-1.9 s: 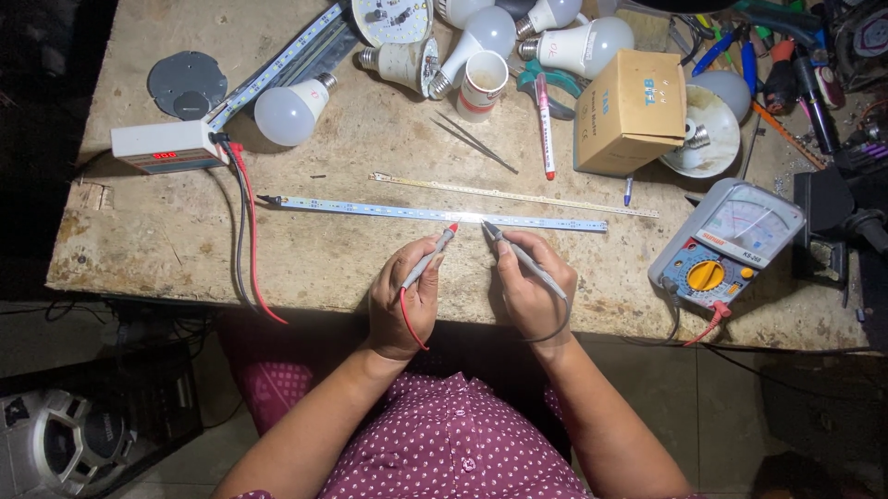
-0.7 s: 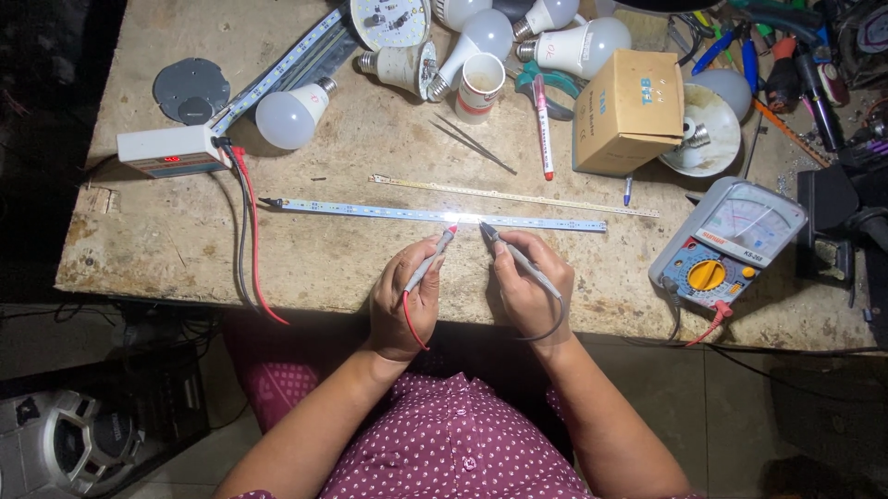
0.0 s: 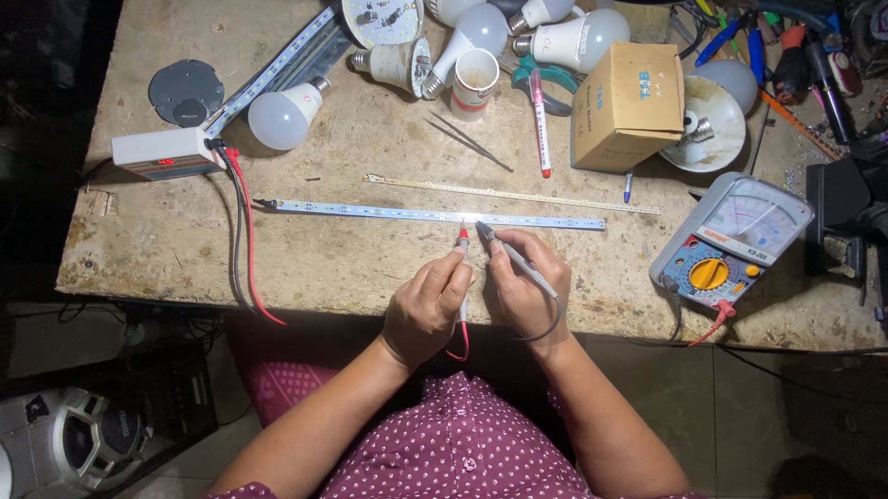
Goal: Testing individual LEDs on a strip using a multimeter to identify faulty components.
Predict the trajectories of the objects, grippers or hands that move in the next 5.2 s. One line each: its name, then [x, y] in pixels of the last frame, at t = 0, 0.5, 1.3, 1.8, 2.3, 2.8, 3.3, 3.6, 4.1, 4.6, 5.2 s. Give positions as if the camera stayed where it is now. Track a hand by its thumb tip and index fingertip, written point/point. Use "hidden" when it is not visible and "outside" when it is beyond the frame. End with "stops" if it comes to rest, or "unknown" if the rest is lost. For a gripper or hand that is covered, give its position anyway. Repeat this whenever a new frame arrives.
grey test probe with red tip: [462, 263] [460, 264] [408, 243] [408, 246] [413, 249] [402, 248] [409, 258] [447, 268] [451, 264] [449, 266] [456, 265]
left hand: [473, 279]/[471, 265] [470, 277]/[469, 263] [414, 242]/[416, 237] [414, 245]/[418, 240] [420, 249]/[419, 244] [406, 249]/[407, 243] [417, 258]/[416, 249] [456, 275]/[451, 262] [463, 277]/[457, 262] [459, 276]/[454, 260] [466, 282]/[463, 267]

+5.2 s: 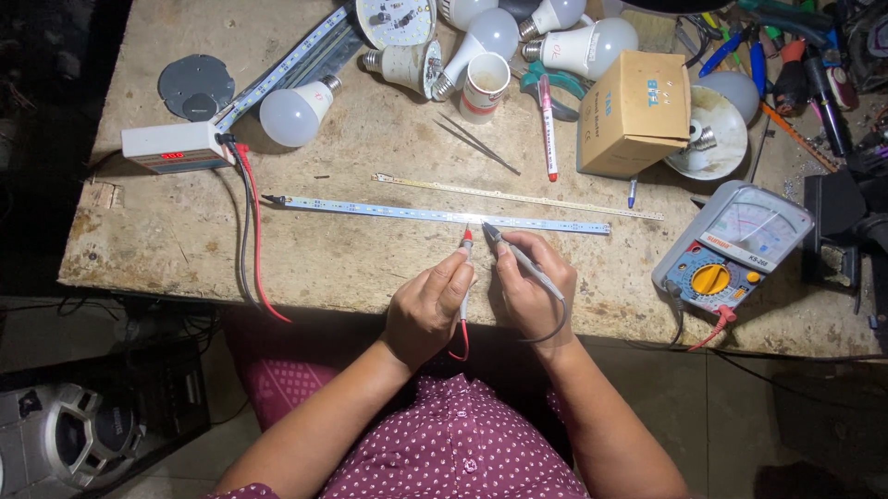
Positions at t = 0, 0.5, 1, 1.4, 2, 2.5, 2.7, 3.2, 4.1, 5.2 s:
grey test probe with red tip: [465, 265] [464, 266] [465, 266] [460, 265] [456, 264] [443, 264] [442, 262] [441, 262] [439, 263] [447, 265]
left hand: [474, 281]/[472, 267] [471, 282]/[473, 264] [471, 282]/[472, 265] [469, 273]/[469, 256] [464, 271]/[463, 258] [452, 268]/[448, 256] [450, 266]/[447, 255] [452, 263]/[448, 255] [447, 264]/[443, 255] [456, 267]/[450, 260]

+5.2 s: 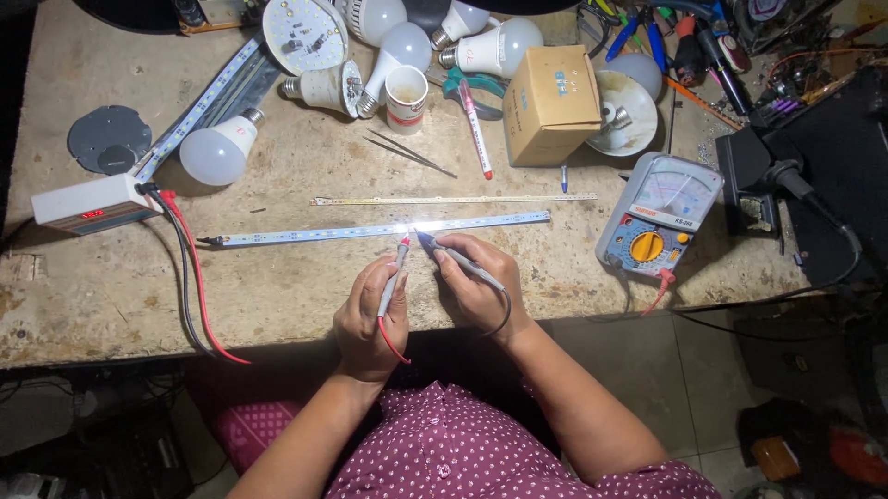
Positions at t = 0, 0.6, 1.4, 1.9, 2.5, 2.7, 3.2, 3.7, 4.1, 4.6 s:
grey test probe with black tip: [462, 261] [460, 260] [459, 262] [459, 261] [460, 260] [459, 262] [458, 261] [482, 267] [578, 265] [531, 256]
right hand: [437, 251]/[437, 239] [436, 253]/[436, 239] [433, 253]/[433, 244] [434, 252]/[434, 244] [434, 251]/[434, 241] [435, 252]/[435, 242] [435, 254]/[435, 244] [458, 252]/[458, 238] [547, 249]/[552, 239] [495, 238]/[498, 235]

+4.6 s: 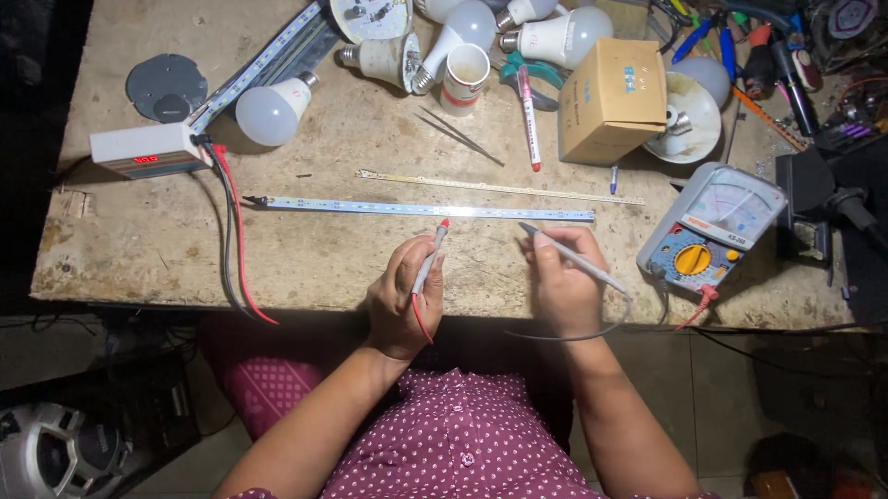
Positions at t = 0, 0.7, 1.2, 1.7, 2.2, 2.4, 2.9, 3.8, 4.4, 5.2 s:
grey test probe with red tip: [430, 256] [407, 250] [386, 251] [391, 251] [392, 252] [393, 252] [393, 253] [389, 254] [385, 252] [379, 255]
grey test probe with black tip: [572, 256] [497, 245] [488, 240] [484, 240] [485, 240] [484, 239] [484, 239] [485, 240] [467, 244] [481, 245]
left hand: [439, 257]/[434, 250] [415, 248]/[410, 243] [396, 247]/[389, 242] [400, 249]/[395, 243] [400, 253]/[397, 246] [401, 253]/[397, 246] [403, 254]/[398, 247] [400, 255]/[395, 248] [394, 252]/[388, 245] [392, 255]/[386, 246]
right hand: [537, 234]/[540, 231] [469, 232]/[472, 223] [461, 228]/[461, 220] [458, 230]/[458, 222] [459, 231]/[457, 223] [459, 230]/[457, 223] [458, 230]/[457, 223] [459, 230]/[457, 223] [439, 234]/[440, 226] [454, 231]/[454, 221]

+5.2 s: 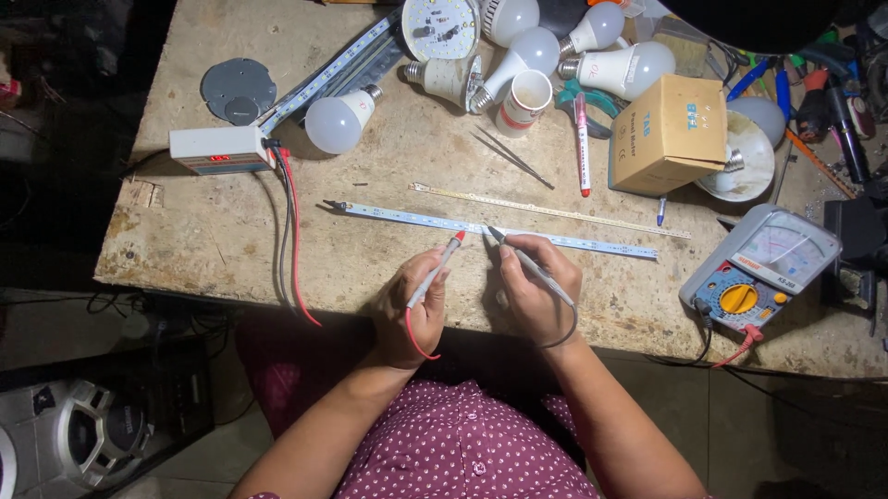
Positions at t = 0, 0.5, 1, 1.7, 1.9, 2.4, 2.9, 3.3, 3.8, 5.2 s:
grey test probe with black tip: [531, 266] [516, 265] [516, 265] [519, 264] [519, 264] [520, 263] [519, 262] [521, 262] [521, 262] [508, 263]
right hand: [505, 249]/[506, 240] [494, 252]/[493, 245] [493, 252]/[491, 245] [495, 251]/[493, 245] [494, 251]/[493, 245] [494, 251]/[493, 245] [495, 251]/[492, 243] [496, 250]/[494, 243] [496, 248]/[495, 243] [481, 250]/[481, 241]

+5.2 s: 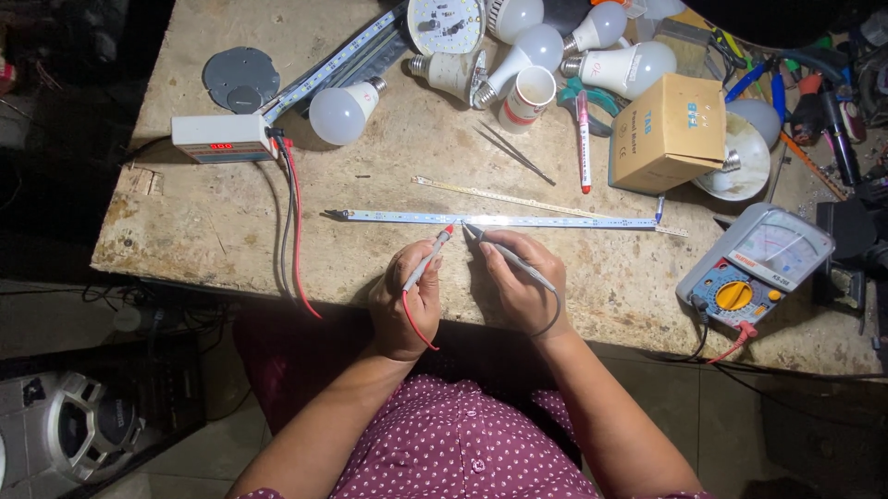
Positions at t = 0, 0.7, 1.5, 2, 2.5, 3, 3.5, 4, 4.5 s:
right hand: [484, 243]/[484, 235] [484, 237]/[482, 233] [476, 238]/[475, 233] [490, 239]/[488, 234] [489, 237]/[486, 233] [495, 235]/[492, 233] stops

